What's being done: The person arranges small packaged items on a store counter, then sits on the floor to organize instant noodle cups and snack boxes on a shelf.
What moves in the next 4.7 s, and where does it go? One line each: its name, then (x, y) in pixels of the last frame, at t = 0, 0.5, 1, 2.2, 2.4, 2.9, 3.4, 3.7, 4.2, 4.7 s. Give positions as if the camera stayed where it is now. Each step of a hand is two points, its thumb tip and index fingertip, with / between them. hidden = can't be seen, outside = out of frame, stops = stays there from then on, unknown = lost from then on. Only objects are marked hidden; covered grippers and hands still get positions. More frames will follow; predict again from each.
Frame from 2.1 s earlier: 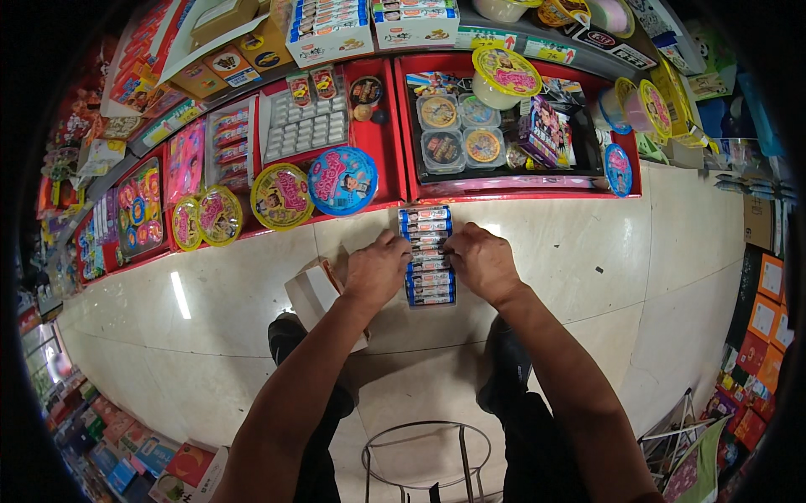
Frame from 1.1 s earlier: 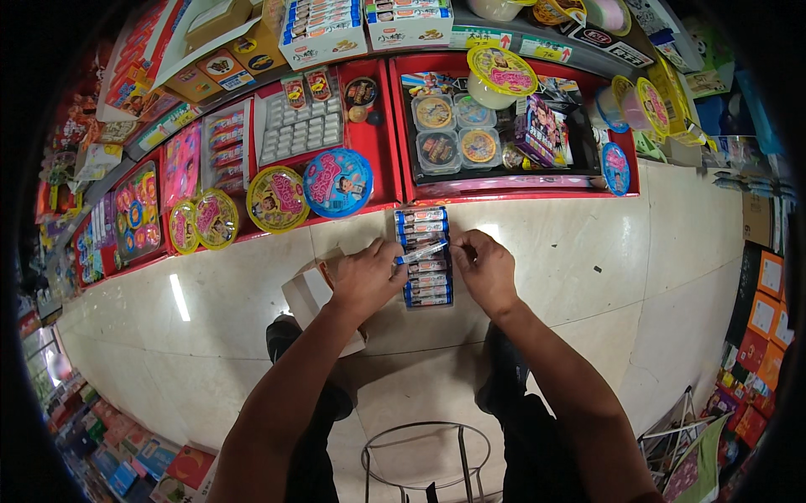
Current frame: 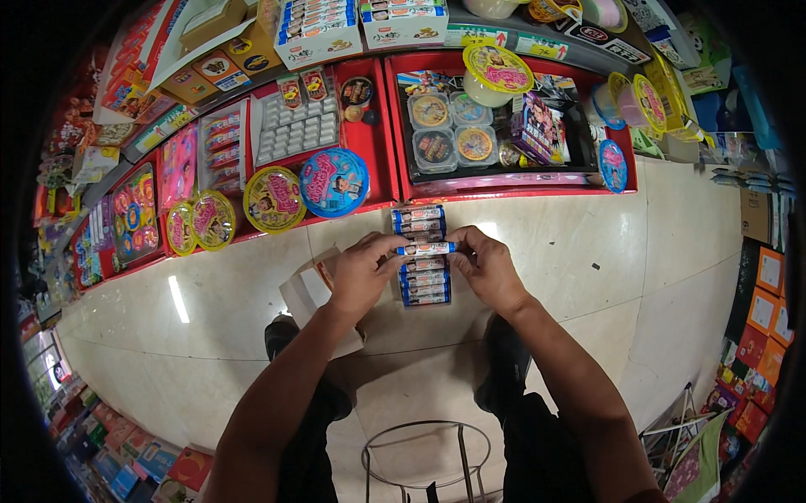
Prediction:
left hand: (400, 259)/(402, 243) (402, 260)/(400, 251) (399, 284)/(401, 268) (399, 248)/(394, 241) (401, 252)/(396, 243) (395, 239)/(395, 227) (398, 238)/(394, 226) (398, 238)/(394, 226) (397, 238)/(393, 229) (397, 242)/(396, 232)
right hand: (449, 255)/(449, 242) (451, 258)/(448, 250) (440, 287)/(433, 277) (436, 246)/(436, 237) (437, 246)/(437, 237) (447, 233)/(441, 222) (444, 235)/(444, 222) (444, 233)/(444, 222) (444, 228)/(441, 213) (443, 232)/(442, 225)

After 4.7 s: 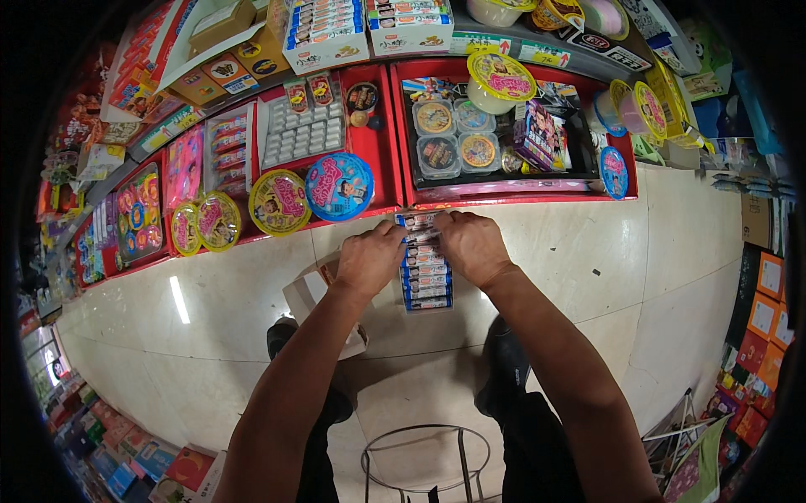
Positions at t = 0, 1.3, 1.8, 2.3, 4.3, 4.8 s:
display box of blue and white candy rolls: (424, 262) (424, 262) (424, 262) (424, 256) outside outside
left hand: (400, 245)/(400, 235) (400, 241)/(403, 227) (400, 243)/(402, 226) (422, 281)/(395, 254) (352, 51)/(316, 3) (292, 139)/(273, 74)
right hand: (446, 236)/(445, 229) (442, 239)/(437, 221) (440, 237)/(439, 226) (441, 267)/(447, 250) (399, 44)/outside (500, 128)/(516, 65)

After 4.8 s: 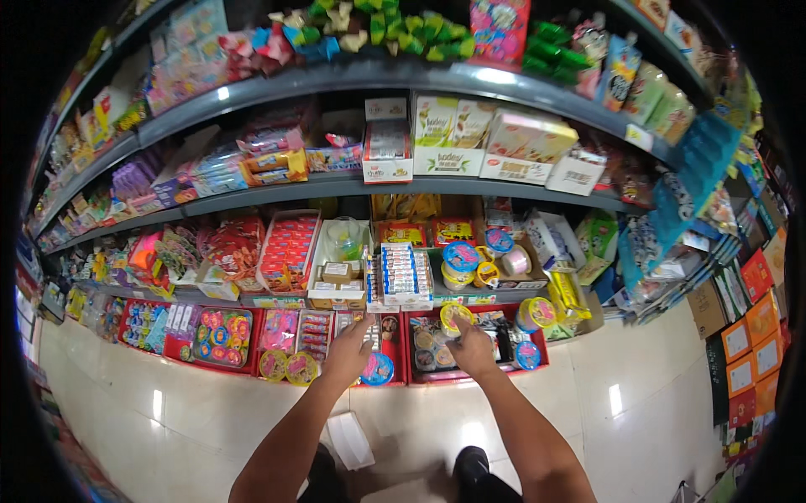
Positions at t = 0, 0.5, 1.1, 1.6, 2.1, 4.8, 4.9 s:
empty white cardboard box: (350, 440) (350, 440) (359, 445) (432, 492) outside hidden hidden
left hand: (371, 342)/(367, 314) (372, 473)/(373, 470) (355, 460)/(350, 458) (396, 474)/(413, 475) outside outside outside
right hand: (449, 345)/(457, 316) (467, 455)/(473, 427) (437, 482)/(439, 452) (433, 493)/(439, 459) outside unknown

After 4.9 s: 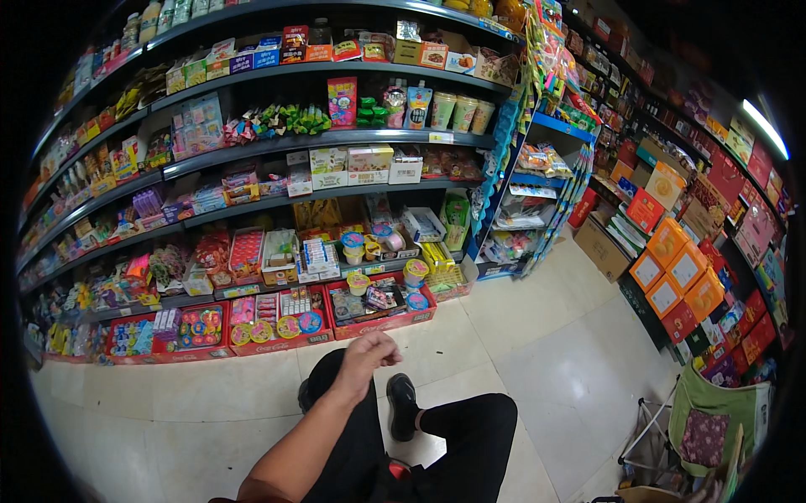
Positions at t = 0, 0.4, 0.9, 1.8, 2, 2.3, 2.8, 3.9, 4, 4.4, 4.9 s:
left hand: (388, 344)/(392, 348) (277, 356)/(279, 365) (276, 377)/(277, 379) (260, 374)/(261, 373) (257, 351)/(259, 349) (300, 316)/(305, 312) (350, 275)/(339, 276) (348, 267)/(336, 263) (348, 268)/(334, 264) (350, 269)/(332, 267) (350, 274)/(341, 272)

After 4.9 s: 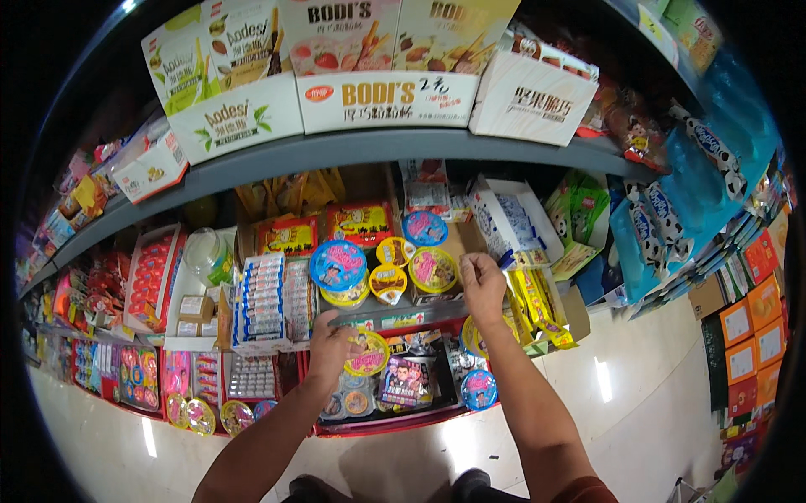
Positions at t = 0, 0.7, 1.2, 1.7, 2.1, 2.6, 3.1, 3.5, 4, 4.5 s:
cup with blue lid: (338, 265) (338, 265) (329, 259) (348, 226) (468, 226) (463, 232) stops
cream cup with yellow lid: (344, 290) (344, 290) (344, 290) (344, 290) (344, 290) (344, 290) (338, 278) (342, 291) (335, 283) (455, 245)
left hand: (350, 329)/(334, 313) (357, 336)/(359, 329) (346, 322)/(331, 301) (351, 327)/(336, 295) (352, 326)/(339, 297) (351, 324)/(340, 294) (344, 315)/(337, 293) (349, 327)/(345, 309) (328, 322)/(328, 310) (364, 330)/(369, 307)
right hand: (463, 262)/(463, 262) (378, 298)/(386, 278) (343, 279)/(358, 240) (337, 249)/(362, 225) (452, 243)/(477, 222) (463, 257)/(461, 233) (466, 253)/(459, 236) (467, 253)/(463, 236) (409, 274)/(408, 260) (466, 253)/(463, 257)

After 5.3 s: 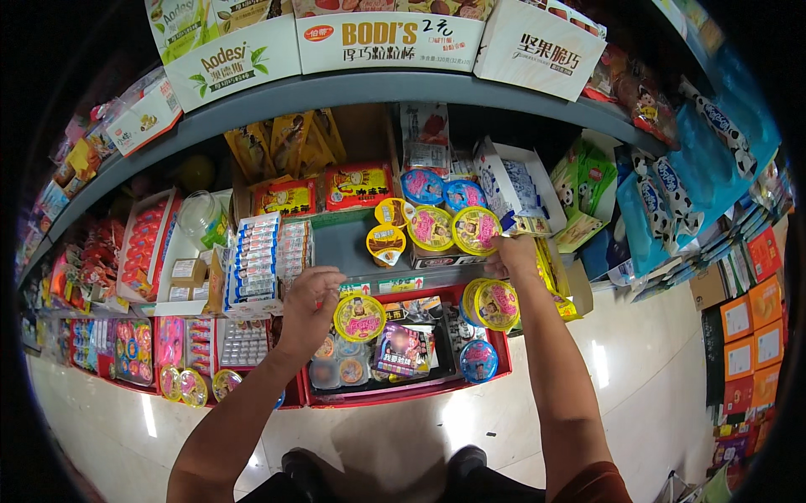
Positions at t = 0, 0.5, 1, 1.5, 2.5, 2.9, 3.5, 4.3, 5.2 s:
cream cup with yellow lid: (359, 318) (359, 318) (359, 318) (359, 318) (359, 318) (359, 318) (359, 318) (340, 339) (338, 256)
left hand: (332, 292)/(341, 280) (370, 303)/(379, 289) (388, 314)/(397, 299) (450, 306)/(457, 268) (488, 275)/(483, 248) (453, 345)/(468, 307) (343, 331)/(337, 319) (322, 341)/(323, 336) (328, 273)/(318, 261)
right hand: (491, 236)/(493, 244) (465, 241)/(479, 219) (451, 238)/(475, 218) (497, 219)/(510, 221) (495, 215)/(507, 222) (501, 216)/(514, 196) (448, 262)/(451, 254) (402, 350)/(402, 319) (405, 349)/(403, 330)

